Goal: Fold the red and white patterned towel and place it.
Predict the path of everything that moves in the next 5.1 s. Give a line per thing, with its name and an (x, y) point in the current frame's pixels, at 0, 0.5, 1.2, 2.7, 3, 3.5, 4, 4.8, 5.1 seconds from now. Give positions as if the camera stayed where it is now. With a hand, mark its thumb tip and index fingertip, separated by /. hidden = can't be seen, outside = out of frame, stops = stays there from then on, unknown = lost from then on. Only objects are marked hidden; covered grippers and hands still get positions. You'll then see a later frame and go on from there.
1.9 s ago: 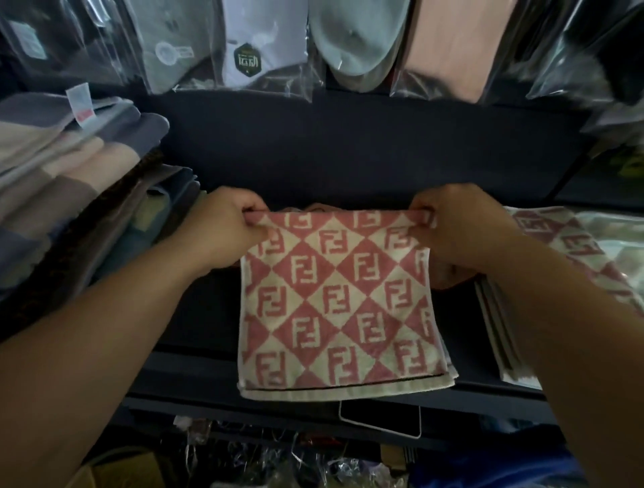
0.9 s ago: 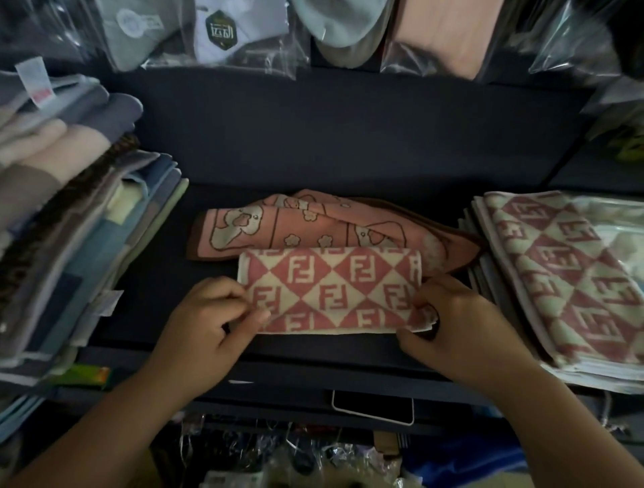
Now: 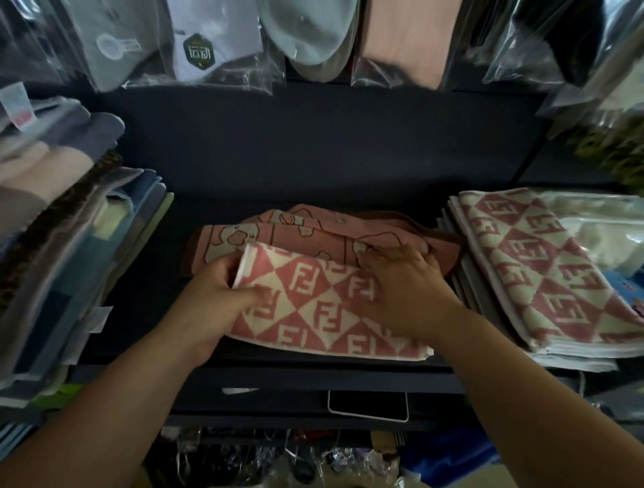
red and white patterned towel: (330, 304) (315, 297) (516, 271) (573, 239) (578, 229) (544, 271) (530, 262) (525, 248) (518, 254)
left hand: (268, 298)/(269, 268) (251, 245)/(262, 239) (441, 201)/(450, 187) (524, 239)/(545, 209) (526, 225)/(538, 211) (464, 231)/(499, 223) (488, 191)/(476, 192) (518, 158)/(497, 175) (502, 175)/(490, 182)
right hand: (343, 298)/(357, 248) (390, 309)/(412, 309) (642, 313)/outside outside outside (544, 359)/(552, 346) (556, 295)/(551, 252) (558, 284)/(568, 260) (527, 297)/(541, 288)

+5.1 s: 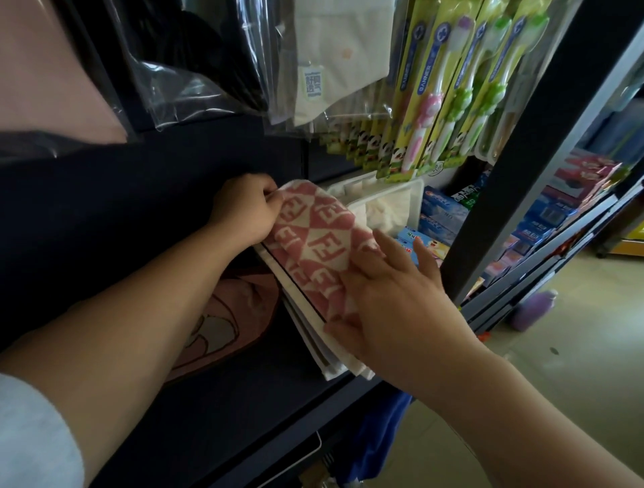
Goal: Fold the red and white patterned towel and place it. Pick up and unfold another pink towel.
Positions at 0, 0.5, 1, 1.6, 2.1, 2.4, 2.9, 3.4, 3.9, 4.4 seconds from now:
red and white patterned towel: (324, 257) (323, 267) (325, 264) (324, 259) (314, 274) stops
pink duck towel with brown trim: (213, 330) (213, 330) (213, 330) (213, 330) (96, 378) outside outside outside outside outside
left hand: (282, 188)/(278, 197) (282, 211)/(272, 210) (273, 194)/(265, 202) (279, 206)/(269, 203) (182, 342)/(135, 286) (143, 466)/(122, 371) (35, 477)/(16, 463) outside outside outside
right hand: (324, 316)/(343, 289) (324, 301)/(341, 309) (379, 266)/(362, 249) (329, 298)/(335, 239) (199, 356)/(199, 317) (180, 368)/(191, 345) (121, 412)/(141, 410) (205, 266)/(202, 272) (145, 414)/(152, 342) (135, 425)/(131, 359)

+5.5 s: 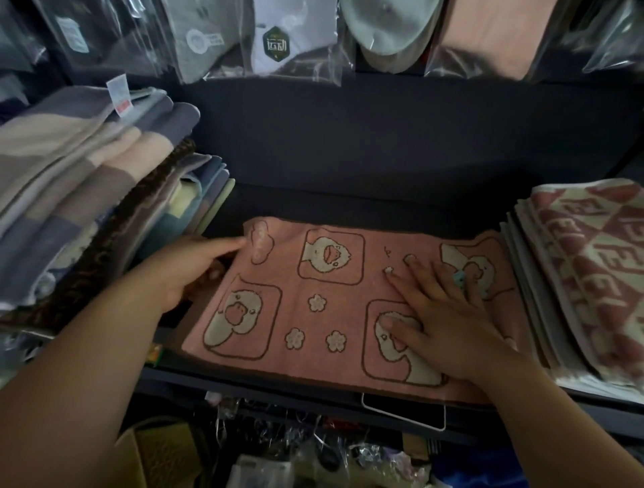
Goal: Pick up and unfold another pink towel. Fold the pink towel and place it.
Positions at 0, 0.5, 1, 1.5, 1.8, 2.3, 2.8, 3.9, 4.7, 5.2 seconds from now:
pink duck towel with brown trim: (347, 307) (354, 307) (343, 305) (292, 283) (346, 295) (369, 291) (380, 301) (359, 299) stops
left hand: (257, 246)/(248, 268) (269, 257)/(270, 266) (220, 239)/(229, 241) (207, 179)/(222, 169) (342, 195)/(351, 191) (431, 256)/(440, 252) (359, 276)/(351, 243) (343, 308)/(326, 242) (356, 284)/(337, 235) (336, 259)/(297, 221)
right hand: (388, 317)/(390, 266) (386, 319)/(389, 267) (367, 323)/(375, 265) (297, 274)/(305, 240) (438, 249)/(419, 265) (436, 277)/(443, 256) (462, 274)/(452, 265) (428, 264)/(433, 254) (380, 281)/(382, 245) (377, 286)/(417, 243)

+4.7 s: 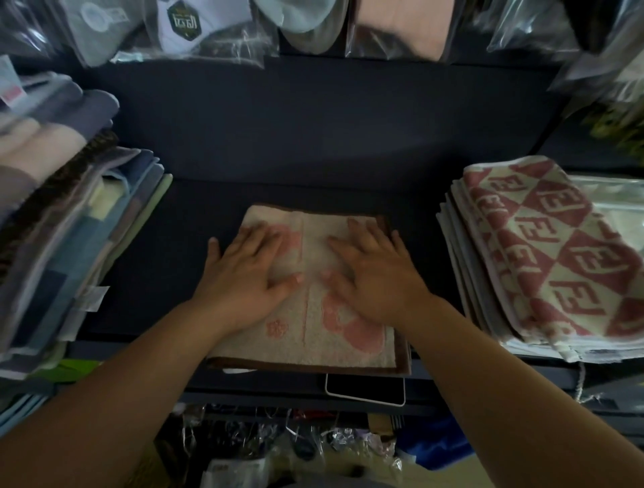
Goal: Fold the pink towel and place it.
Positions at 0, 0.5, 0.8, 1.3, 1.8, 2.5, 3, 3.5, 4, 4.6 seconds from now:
pink duck towel with brown trim: (309, 287) (309, 289) (309, 290) (302, 291) (294, 293) (320, 301) (324, 304) (326, 295) (332, 307) (398, 304)
left hand: (302, 275)/(282, 226) (282, 251)/(241, 215) (271, 278)/(239, 288) (246, 275)/(257, 260) (274, 246)/(291, 212) (326, 262)/(316, 225) (362, 319)/(341, 241) (285, 296)/(256, 240) (278, 302)/(268, 260) (331, 225)/(336, 225)
right hand: (325, 269)/(328, 233) (323, 275)/(363, 229) (315, 293)/(329, 240) (297, 316)/(311, 251) (374, 228)/(349, 243) (356, 284)/(351, 272) (356, 256)/(351, 239) (359, 275)/(388, 276) (366, 297)/(396, 288) (485, 305)/(505, 287)

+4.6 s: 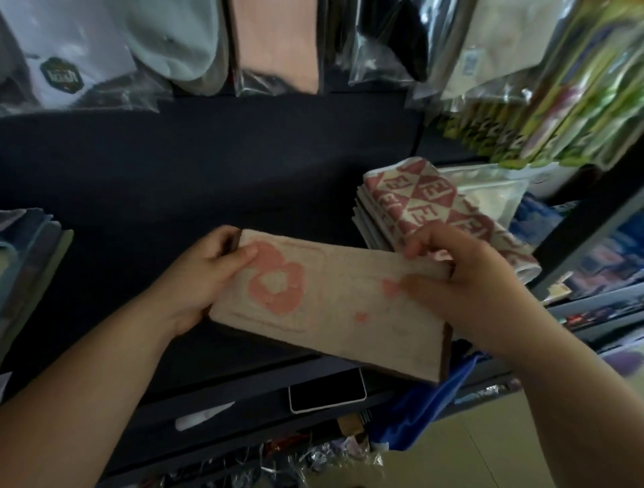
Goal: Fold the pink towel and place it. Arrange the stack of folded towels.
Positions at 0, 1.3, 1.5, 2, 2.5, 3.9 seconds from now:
red and white patterned towel: (438, 206) hidden hidden (379, 247) (288, 272) (205, 265)
pink duck towel with brown trim: (332, 300) (448, 227) (446, 226) (427, 225) (301, 220) (188, 215)
stack of small folded towels: (380, 226) (380, 226) (427, 248) (396, 257) (282, 285) (198, 288)
left hand: (259, 245)/(264, 244) (410, 173)/(403, 180) (401, 178)/(399, 188) (371, 180)/(370, 188) (219, 216)/(216, 226) (126, 229)/(113, 201)
right hand: (397, 281)/(406, 262) (482, 274)/(532, 294) (484, 269)/(507, 281) (465, 253)/(474, 259) (363, 233)/(361, 239) (267, 215)/(264, 180)

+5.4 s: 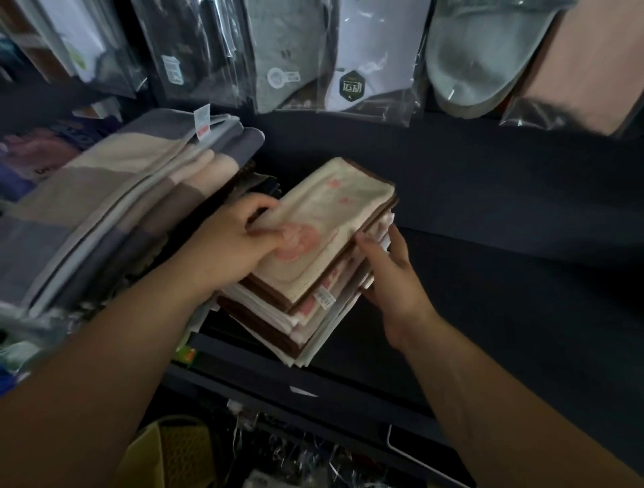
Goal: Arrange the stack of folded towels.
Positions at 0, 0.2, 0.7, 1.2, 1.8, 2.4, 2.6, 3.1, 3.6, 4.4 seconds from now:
red and white patterned towel: (327, 292) (329, 295) (268, 298) (247, 285) (253, 273) (255, 275) (256, 274) (240, 269) (237, 269) (219, 268)
pink duck towel with brown trim: (317, 226) (311, 228) (277, 214) (264, 208) (264, 200) (268, 203) (269, 201) (258, 205) (257, 201) (249, 205)
stack of small folded towels: (302, 327) (299, 331) (274, 316) (258, 305) (263, 294) (268, 296) (268, 293) (247, 286) (242, 287) (228, 288)
pile of grey and beige checked towels: (111, 206) (111, 206) (111, 206) (111, 206) (111, 206) (111, 206) (111, 206) (111, 206) (111, 206) (108, 182)
left hand: (292, 230)/(287, 201) (270, 248)/(254, 227) (237, 257)/(225, 230) (223, 307)/(228, 300) (230, 299)/(213, 265) (250, 287)/(219, 256) (246, 282)/(230, 248) (236, 309)/(217, 271) (219, 329)/(215, 304) (49, 223)/(40, 244)
right hand: (354, 232)/(380, 214) (344, 243)/(378, 222) (290, 232)/(317, 203) (264, 233)/(305, 209) (289, 186)/(314, 182) (290, 228)/(324, 205) (289, 225)/(319, 209) (234, 286)/(294, 202) (231, 302)/(246, 221) (240, 260)/(280, 222)

